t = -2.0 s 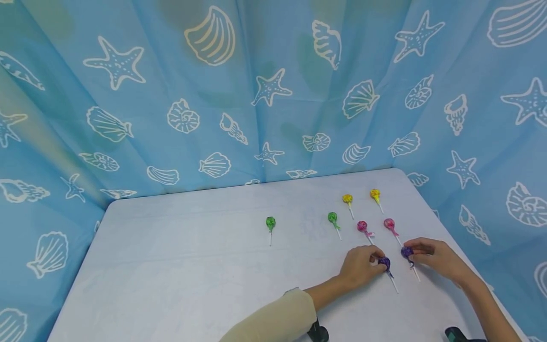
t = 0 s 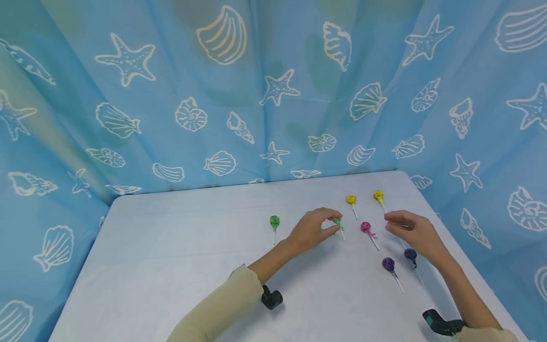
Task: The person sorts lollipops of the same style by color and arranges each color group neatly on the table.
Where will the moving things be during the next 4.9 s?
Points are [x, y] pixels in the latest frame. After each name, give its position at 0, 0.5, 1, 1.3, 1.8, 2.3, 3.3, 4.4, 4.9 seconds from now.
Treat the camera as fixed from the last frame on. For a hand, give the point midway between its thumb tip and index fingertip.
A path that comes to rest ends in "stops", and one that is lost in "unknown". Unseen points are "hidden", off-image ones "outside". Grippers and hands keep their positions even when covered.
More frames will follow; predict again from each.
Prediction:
green lollipop: [274, 225] [274, 225] [274, 225] [274, 225] [275, 226] [275, 224] [275, 223] [318, 214] [319, 208]
green lollipop: [338, 223] [338, 223] [338, 223] [338, 223] [338, 221] [338, 220] [339, 207] stops
left hand: [342, 220] [304, 203] [283, 207] [282, 212] [282, 217] [282, 218] [282, 217] [322, 207] [322, 202]
right hand: [385, 219] [364, 211] [347, 207] [341, 209] [338, 212] [336, 213] [339, 200] stops

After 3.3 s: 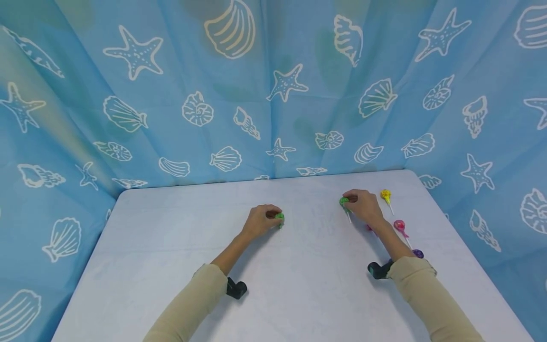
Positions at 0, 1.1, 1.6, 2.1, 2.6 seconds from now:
green lollipop: [280, 220] [324, 212] [325, 206] stops
left hand: [287, 215] [327, 205] [327, 200] stops

